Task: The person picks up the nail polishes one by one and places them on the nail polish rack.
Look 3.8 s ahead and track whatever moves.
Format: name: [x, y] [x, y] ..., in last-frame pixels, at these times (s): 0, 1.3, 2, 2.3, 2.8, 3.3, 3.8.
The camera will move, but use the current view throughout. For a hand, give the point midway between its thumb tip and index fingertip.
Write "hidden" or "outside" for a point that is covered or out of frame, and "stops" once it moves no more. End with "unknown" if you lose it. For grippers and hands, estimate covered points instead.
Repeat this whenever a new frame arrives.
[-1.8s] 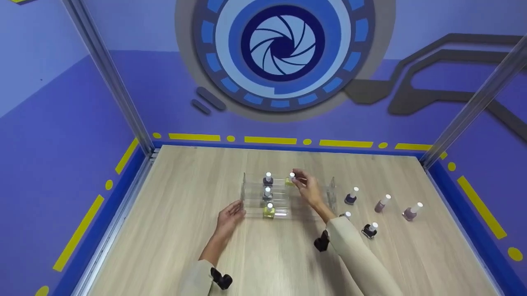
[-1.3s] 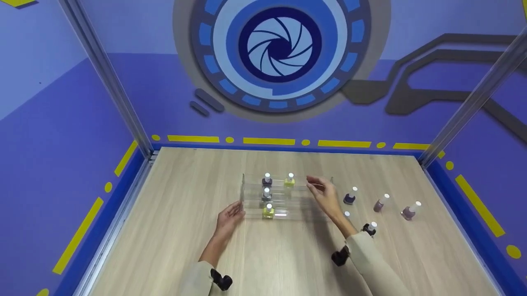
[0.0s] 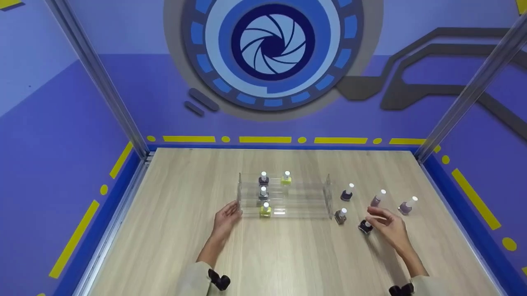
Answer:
black nail polish bottle: [366, 225] [366, 211] [352, 205] [347, 200] [332, 194] [311, 196] [295, 192]
right hand: [370, 216] [369, 210] [355, 203] [351, 198] [336, 194] [315, 194] [299, 190]

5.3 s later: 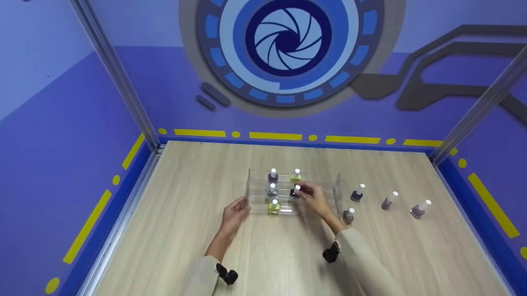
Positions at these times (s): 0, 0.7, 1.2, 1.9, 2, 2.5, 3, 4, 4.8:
gray-brown nail polish bottle: [348, 216] [348, 216] [348, 216] [348, 216] [348, 216] [349, 216] [359, 212] [330, 200] [303, 202]
right hand: [298, 191] [321, 192] [352, 203] [351, 212] [350, 213] [353, 214] [362, 210] [332, 200] [306, 202]

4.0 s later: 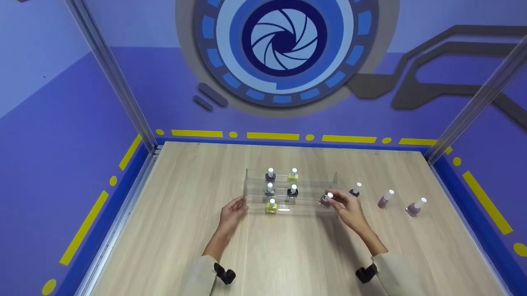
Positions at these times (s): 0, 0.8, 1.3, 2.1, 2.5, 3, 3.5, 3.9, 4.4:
gray-brown nail polish bottle: [327, 199] [300, 201] [295, 202] [295, 206] stops
right hand: [329, 199] [303, 201] [299, 201] [300, 204] [331, 195] [363, 184] [359, 184] [357, 187] [358, 192]

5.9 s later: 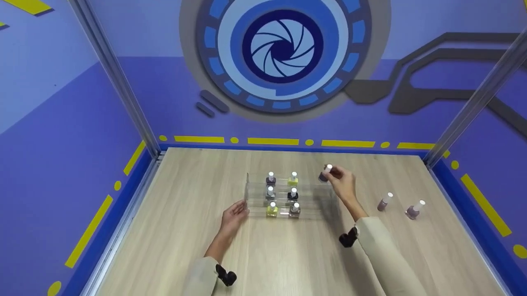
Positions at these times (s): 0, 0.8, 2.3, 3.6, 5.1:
navy nail polish bottle: [325, 173] [315, 179] stops
slim pink nail polish bottle: [385, 201] [385, 201] [385, 201] [379, 194] [324, 189]
right hand: [327, 173] [317, 178] [391, 195] [382, 191] [325, 186]

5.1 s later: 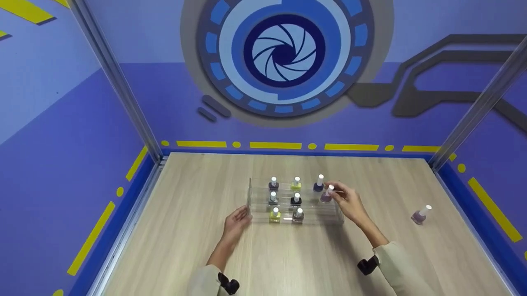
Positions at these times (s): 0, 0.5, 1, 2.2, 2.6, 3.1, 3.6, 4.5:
wide mauve nail polish bottle: [421, 215] [421, 215] [421, 215] [421, 215] [421, 215] [421, 214] [421, 214] [396, 217]
right hand: [329, 191] [326, 193] [323, 197] [412, 199] [430, 206] [429, 211] [423, 212] [399, 214]

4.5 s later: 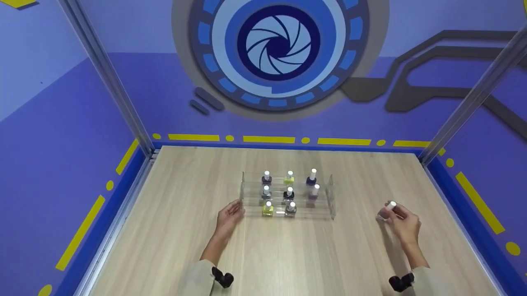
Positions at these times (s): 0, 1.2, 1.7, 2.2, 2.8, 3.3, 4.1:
wide mauve nail polish bottle: [386, 210] [338, 196] [327, 200] [319, 204] [315, 208] stops
right hand: [390, 208] [341, 195] [329, 200] [320, 205] [317, 208] [317, 209] [344, 208]

